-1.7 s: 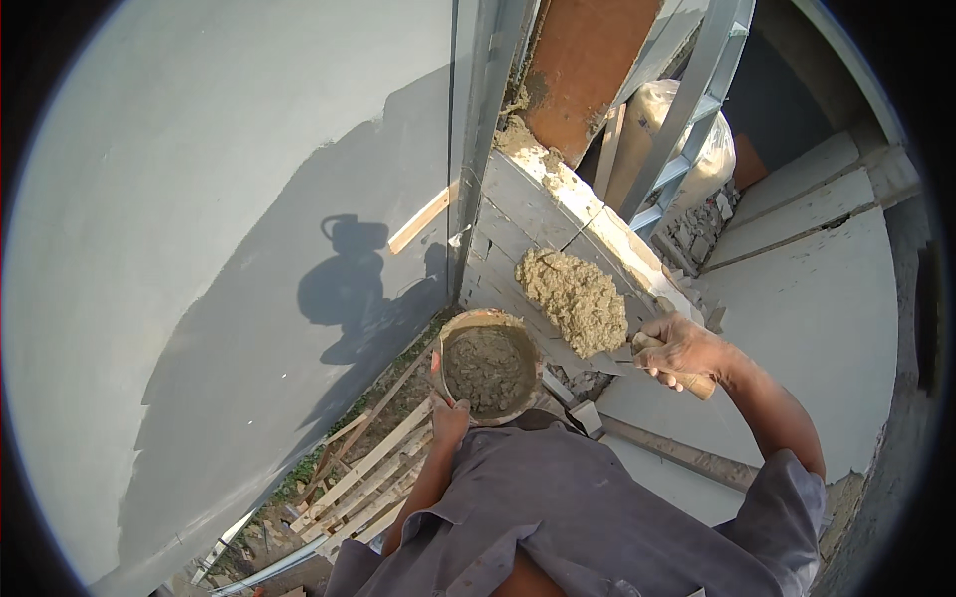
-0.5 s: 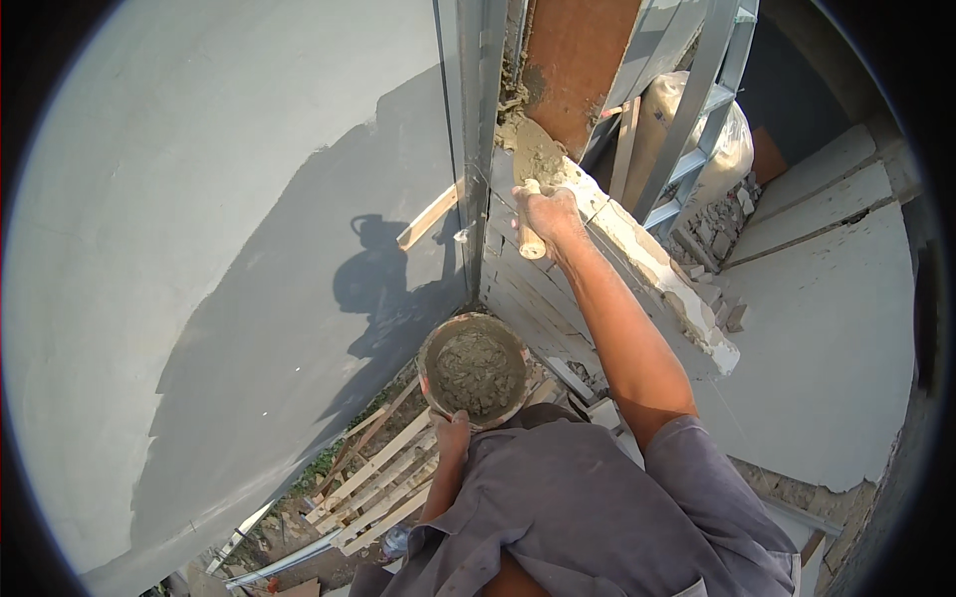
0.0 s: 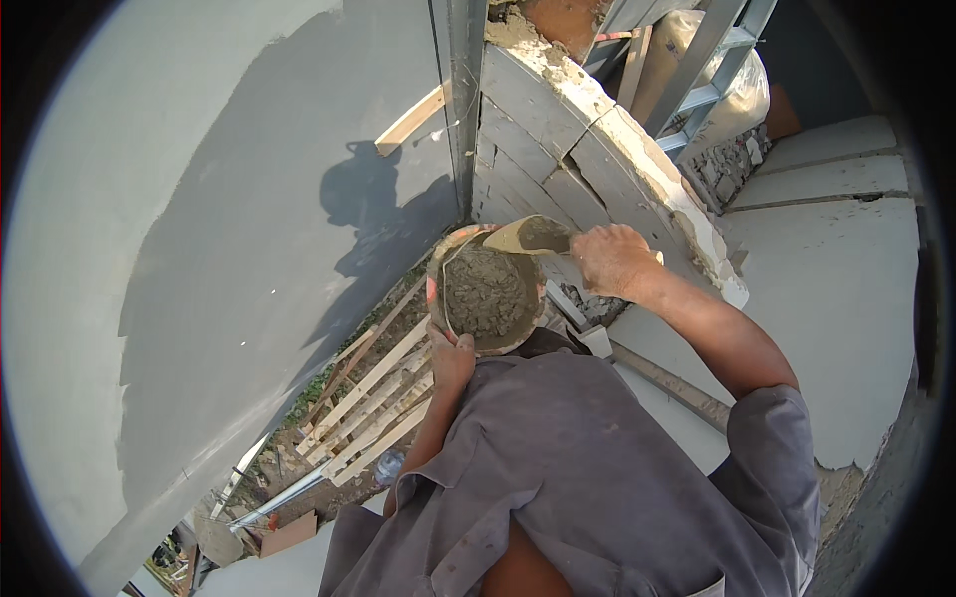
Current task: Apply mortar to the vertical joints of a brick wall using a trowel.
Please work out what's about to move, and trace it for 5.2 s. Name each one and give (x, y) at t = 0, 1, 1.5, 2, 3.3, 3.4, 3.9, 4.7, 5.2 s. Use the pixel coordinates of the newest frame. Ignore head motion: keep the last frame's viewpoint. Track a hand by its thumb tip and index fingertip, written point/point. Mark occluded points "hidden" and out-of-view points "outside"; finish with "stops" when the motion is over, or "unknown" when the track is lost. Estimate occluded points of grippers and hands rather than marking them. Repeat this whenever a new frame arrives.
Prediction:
steel trowel with wooden handle: (550, 239) (505, 298) (602, 203) outside (532, 275) (532, 294) (509, 305) outside (569, 78)
orange mortar-caked bucket: (484, 291) (482, 290) (481, 278) (470, 289) (498, 312) (496, 310) (484, 289) (475, 281) (462, 280)
left hand: (464, 338)/(441, 320) (453, 331)/(434, 306) (455, 317)/(441, 300) (448, 333)/(436, 324) (470, 356)/(446, 326) (466, 359)/(443, 329) (454, 332)/(449, 321) (452, 325)/(450, 329) (442, 327)/(443, 328)
right hand: (588, 261)/(584, 253) (545, 325)/(552, 318) (653, 254)/(661, 263) (579, 22)/(593, 14) (565, 310)/(564, 303) (555, 331)/(555, 324) (549, 334)/(560, 329) outside/(613, 3) (559, 97)/(559, 106)

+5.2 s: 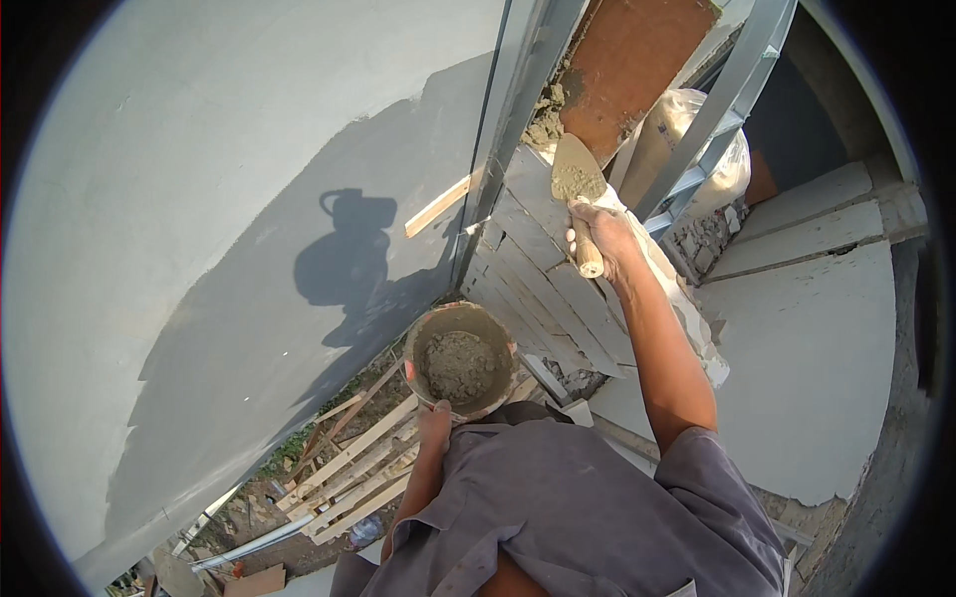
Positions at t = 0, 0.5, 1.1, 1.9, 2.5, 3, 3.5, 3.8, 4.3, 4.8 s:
steel trowel with wooden handle: (578, 185) (550, 299) (501, 340) (523, 352) (565, 96) (553, 156) (433, 358) (423, 378) (477, 362) (594, 98)
orange mortar-caked bucket: (460, 361) (466, 362) (469, 352) (480, 332) (453, 338) (387, 425) (400, 401) (393, 368) (443, 341) (479, 322)
left hand: (442, 404)/(441, 405) (442, 393)/(436, 379) (430, 388)/(415, 339) (438, 363)/(433, 336) (432, 380)/(421, 360) (377, 462)/(368, 450) (364, 436)/(344, 394) (332, 406)/(324, 358) (399, 377)/(396, 352) (445, 365)/(436, 342)
right hand: (570, 203)/(567, 210) (585, 331)/(587, 332) (534, 364)/(535, 360) (564, 405)/(567, 404) (575, 147)/(589, 136) (543, 179)/(546, 188) (483, 389)/(482, 373) (454, 401)/(458, 393) (529, 409)/(527, 403) (616, 144)/(629, 151)

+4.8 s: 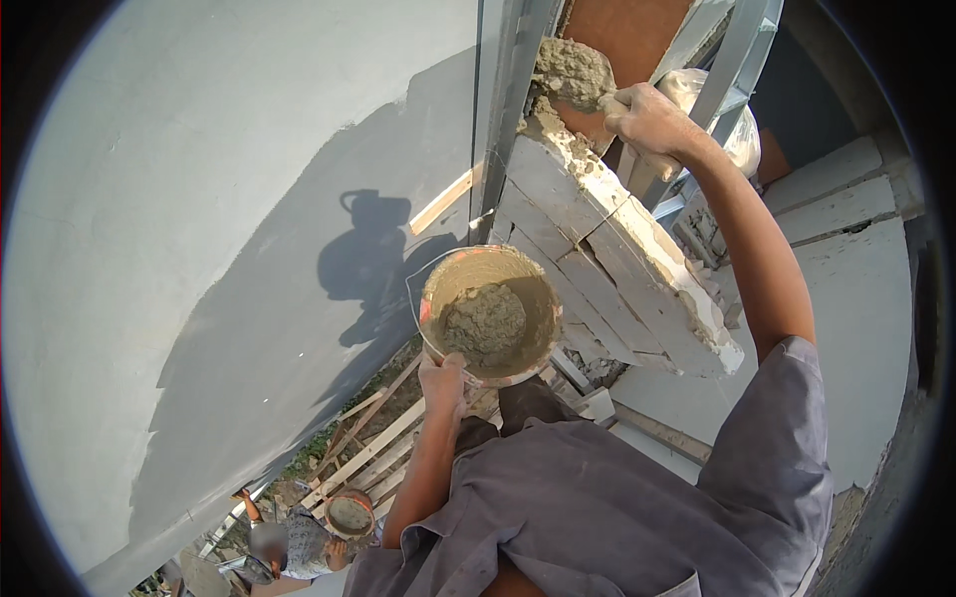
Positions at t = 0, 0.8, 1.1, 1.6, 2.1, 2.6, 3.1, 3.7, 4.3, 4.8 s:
steel trowel with wooden handle: (589, 84) (479, 316) (474, 341) (502, 342) (581, 93) (518, 314) (508, 281) (521, 313) (590, 89) (547, 158)
orange mortar-caked bucket: (490, 315) (428, 343) (442, 323) (484, 303) (494, 304) (455, 341) (454, 312) (505, 282) (484, 308) (469, 327)
left hand: (458, 359)/(448, 337) (384, 364)/(375, 316) (380, 334)/(381, 295) (428, 326)/(433, 295) (461, 339)/(460, 330) (427, 385)/(413, 354) (413, 366)/(391, 301) (457, 318)/(454, 286) (463, 343)/(442, 320) (449, 359)/(446, 358)
right hand: (614, 129)/(628, 136) (520, 363)/(516, 349) (514, 368)/(511, 362) (548, 396)/(538, 387) (594, 153)/(596, 148) (570, 366)/(565, 337) (542, 339)/(540, 323) (565, 358)/(548, 351) (594, 148)/(603, 142) (526, 183)/(523, 189)

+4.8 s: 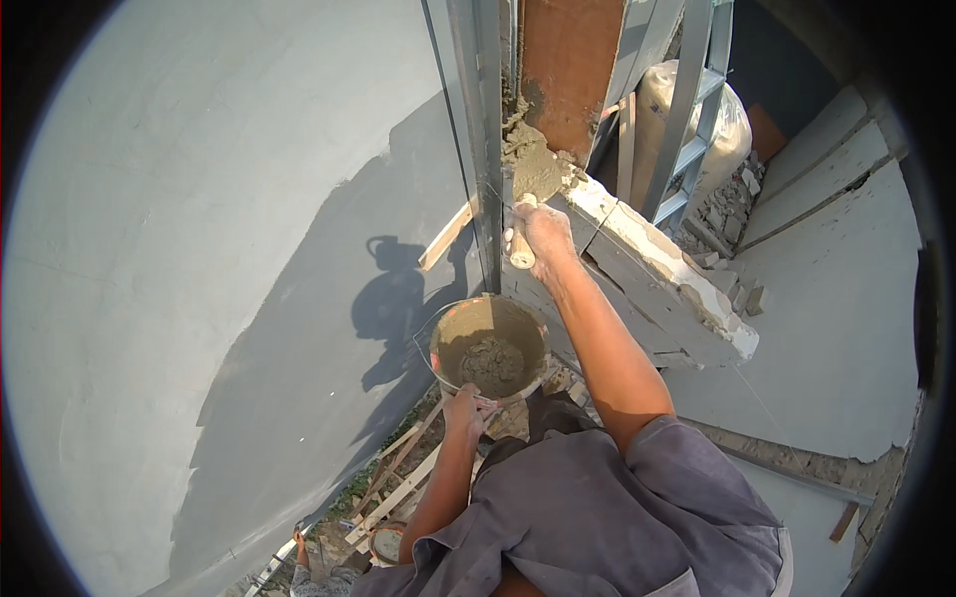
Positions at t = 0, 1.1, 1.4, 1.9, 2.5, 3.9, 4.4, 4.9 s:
steel trowel with wooden handle: (535, 181) (481, 363) (487, 296) (494, 339) (541, 104) (490, 359) (549, 121) (539, 159)
orange mortar-caked bucket: (490, 351) (455, 321) (440, 293) (487, 301) (496, 341) (487, 324) (452, 376) (400, 476)
left hand: (473, 383)/(471, 383) (425, 374)/(399, 327) (413, 351)/(392, 298) (447, 344)/(436, 308) (475, 377)/(459, 356) (448, 365)/(436, 329) (441, 421)/(438, 419) (439, 482)/(445, 483)
right hand: (518, 208)/(517, 213) (539, 400)/(522, 375) (525, 331)/(524, 316) (541, 372)/(525, 370) (558, 160)/(564, 130) (543, 389)/(518, 387) (561, 189)/(570, 155) (560, 182)/(551, 185)

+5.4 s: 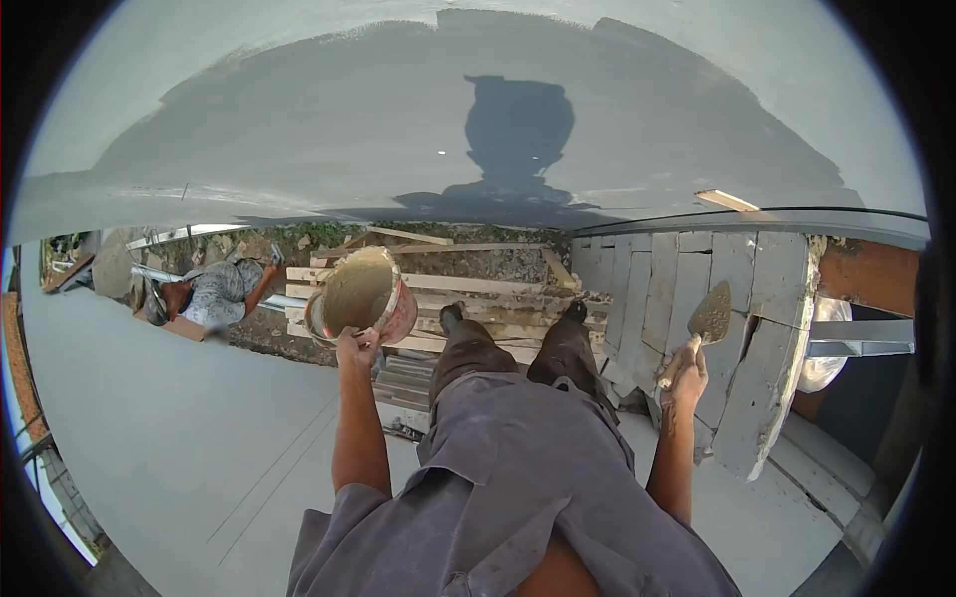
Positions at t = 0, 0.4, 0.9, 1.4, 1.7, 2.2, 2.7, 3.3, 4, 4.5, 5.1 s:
steel trowel with wooden handle: (707, 324) (616, 360) (542, 406) (539, 416) (562, 406) (517, 251) (716, 273) (695, 262) (647, 329) (638, 328) (753, 372)
orange mortar-caked bucket: (367, 297) (289, 290) (244, 285) (364, 291) (364, 291) (364, 291) (364, 291) (364, 291) hidden hidden hidden
orange mortar-caked bucket: (318, 315) (318, 315) (318, 315) (339, 318) (349, 312) (497, 278) (657, 313) (635, 310) (629, 321) (621, 305) (627, 304)
left hand: (354, 324)/(363, 324) (268, 319)/(279, 317) (231, 319)/(242, 322) (337, 330)/(332, 338) (336, 302)/(333, 305) (431, 256)/(433, 270) (568, 304)/(549, 289) (597, 320)/(572, 288) (588, 345)/(575, 318) (580, 332)/(571, 303) (585, 318)/(580, 296)
right hand: (691, 345)/(688, 343) (604, 380)/(600, 382) (527, 426)/(531, 431) (511, 443)/(528, 443) (521, 431)/(535, 432) (487, 327)/(488, 316) (655, 310)/(657, 302) (659, 312)/(654, 295) (653, 358)/(651, 356) (647, 371)/(645, 369) (746, 434)/(745, 426)

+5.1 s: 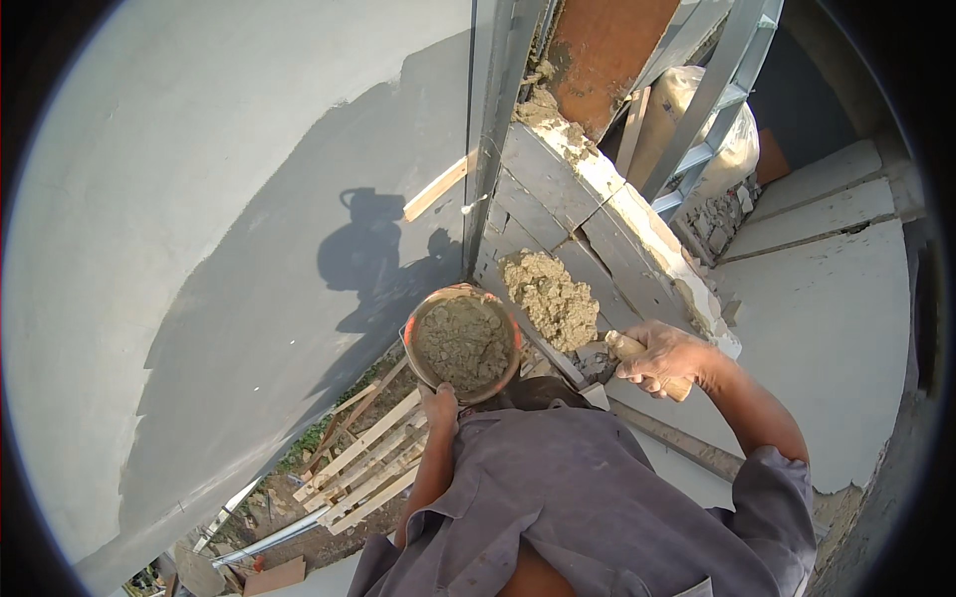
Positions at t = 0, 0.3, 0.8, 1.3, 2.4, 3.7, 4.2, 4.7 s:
steel trowel with wooden handle: (568, 313) (609, 103) (602, 161) (555, 132) hidden (571, 52) (520, 270) (503, 356)
orange mortar-caked bucket: (463, 345) (461, 352) (452, 350) (452, 341) (459, 325) (452, 341) (450, 344) (478, 363)
left hand: (443, 388)/(429, 374) (445, 393)/(423, 383) (441, 393)/(419, 382) (440, 384)/(418, 374) (455, 379)/(432, 365) (442, 385)/(422, 376) (444, 389)/(423, 378) (468, 406)/(437, 393)
right hand: (623, 374)/(620, 362) (658, 160)/(662, 160) (593, 200)/(593, 194) (534, 156)/(532, 163) (499, 366)/(503, 364) (600, 85)/(610, 84) (587, 298)/(588, 284) (527, 363)/(530, 360)

